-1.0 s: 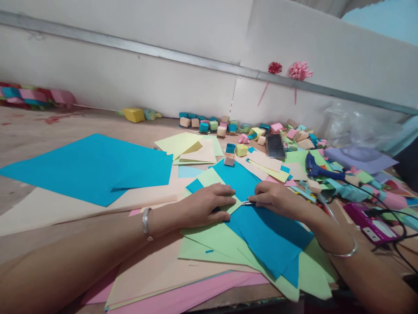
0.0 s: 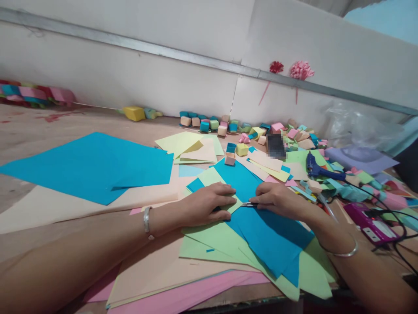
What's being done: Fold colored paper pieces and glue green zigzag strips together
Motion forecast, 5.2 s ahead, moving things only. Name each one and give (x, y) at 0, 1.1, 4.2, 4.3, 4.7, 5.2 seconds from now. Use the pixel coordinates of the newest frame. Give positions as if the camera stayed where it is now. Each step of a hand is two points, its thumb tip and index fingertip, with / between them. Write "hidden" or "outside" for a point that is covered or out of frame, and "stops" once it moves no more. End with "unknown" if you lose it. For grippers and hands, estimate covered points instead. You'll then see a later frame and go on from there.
light green paper strip: (234, 204) (234, 204) (234, 204) (234, 204) (230, 198) (229, 177)
right hand: (256, 205)/(250, 206) (251, 212)/(245, 210) (239, 201)/(223, 193) (228, 212)/(229, 203) (234, 207)/(235, 212) (253, 186)/(247, 192)

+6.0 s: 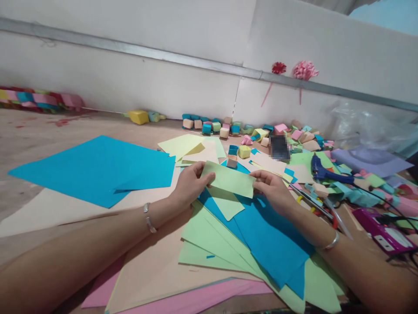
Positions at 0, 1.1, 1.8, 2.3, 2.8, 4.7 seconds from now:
light green paper strip: (229, 180) (232, 182) (235, 197) (238, 194) (237, 194) (233, 197)
left hand: (216, 174)/(214, 173) (215, 175)/(214, 176) (211, 190)/(219, 195) (218, 192)/(217, 201) (220, 196)/(217, 205) (214, 198)/(216, 206)
right hand: (251, 185)/(249, 179) (251, 182)/(253, 183) (260, 194)/(257, 200) (257, 198)/(258, 203) (258, 198)/(256, 203) unknown

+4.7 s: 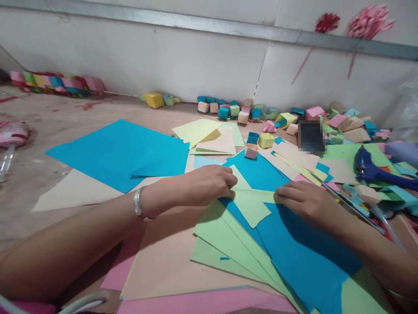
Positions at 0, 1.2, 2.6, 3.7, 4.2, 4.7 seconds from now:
light green paper strip: (253, 195) (260, 194) (256, 193) (303, 175) (272, 190) (252, 193)
left hand: (229, 192)/(231, 200) (244, 210)/(240, 194) (241, 227)/(224, 199) (257, 191)/(243, 180) (251, 201)/(247, 207) (240, 183)/(239, 179)

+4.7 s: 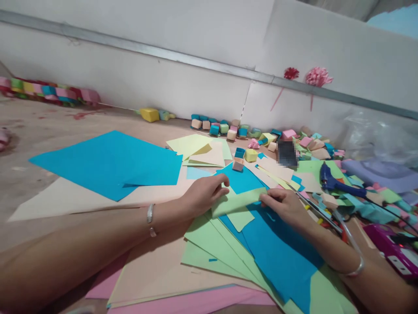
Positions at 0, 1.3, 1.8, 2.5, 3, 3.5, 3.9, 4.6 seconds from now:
left hand: (228, 191)/(228, 188) (232, 204)/(229, 207) (229, 204)/(225, 210) (224, 198)/(214, 200) (219, 198)/(217, 198) (214, 197)/(212, 197) (215, 198)/(212, 197) (229, 212)/(236, 210)
right hand: (260, 194)/(265, 208) (259, 209)/(248, 202) (251, 208)/(252, 214) (249, 205)/(259, 214) (251, 206)/(259, 211) (256, 206)/(242, 203) (250, 211)/(235, 207) (265, 209)/(251, 210)

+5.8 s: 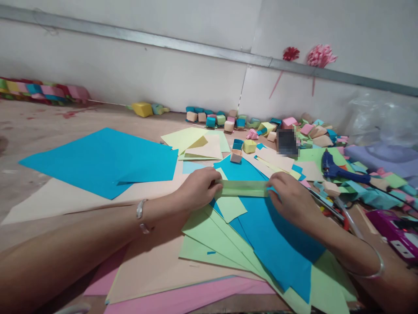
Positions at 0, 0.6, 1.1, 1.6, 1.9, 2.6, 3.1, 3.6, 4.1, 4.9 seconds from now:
light green paper strip: (244, 188) (237, 194) (242, 200) (241, 204) (239, 203) (237, 204) (237, 203) (237, 204) (242, 202) (243, 203)
left hand: (221, 186)/(218, 191) (240, 193)/(242, 200) (231, 201)/(236, 189) (226, 210)/(219, 213) (225, 204)/(218, 211) (225, 204)/(213, 210) (218, 204)/(212, 209) (211, 202)/(211, 208) (214, 221)/(214, 229) (223, 211)/(219, 214)
right hand: (271, 192)/(267, 189) (251, 220)/(244, 212) (260, 199)/(256, 203) (254, 206)/(257, 210) (251, 202)/(259, 209) (250, 202)/(261, 208) (250, 202)/(260, 208) (257, 204)/(256, 209) (260, 212)/(259, 216) (261, 209)/(263, 215)

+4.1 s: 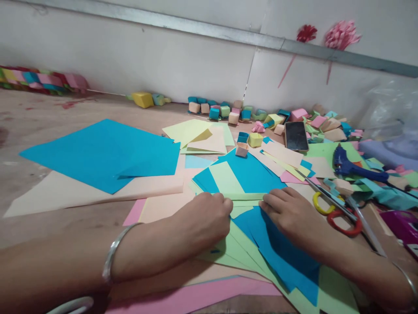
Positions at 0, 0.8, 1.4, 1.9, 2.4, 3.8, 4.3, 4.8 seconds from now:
light green paper strip: (247, 199) (248, 199) (242, 196) (245, 200) (247, 198) (247, 186) (247, 182) (248, 179)
left hand: (218, 217)/(218, 226) (227, 207)/(223, 210) (225, 193)/(221, 199) (231, 202)/(224, 201) (231, 197)/(226, 202) (223, 185)/(220, 190) (220, 182)/(220, 188) (222, 177)/(218, 184)
right hand: (266, 209)/(264, 213) (267, 206)/(268, 212) (256, 191)/(256, 192) (258, 199)/(258, 198) (264, 195)/(262, 203) (271, 186)/(267, 192) (273, 185)/(263, 186) (273, 185)/(267, 187)

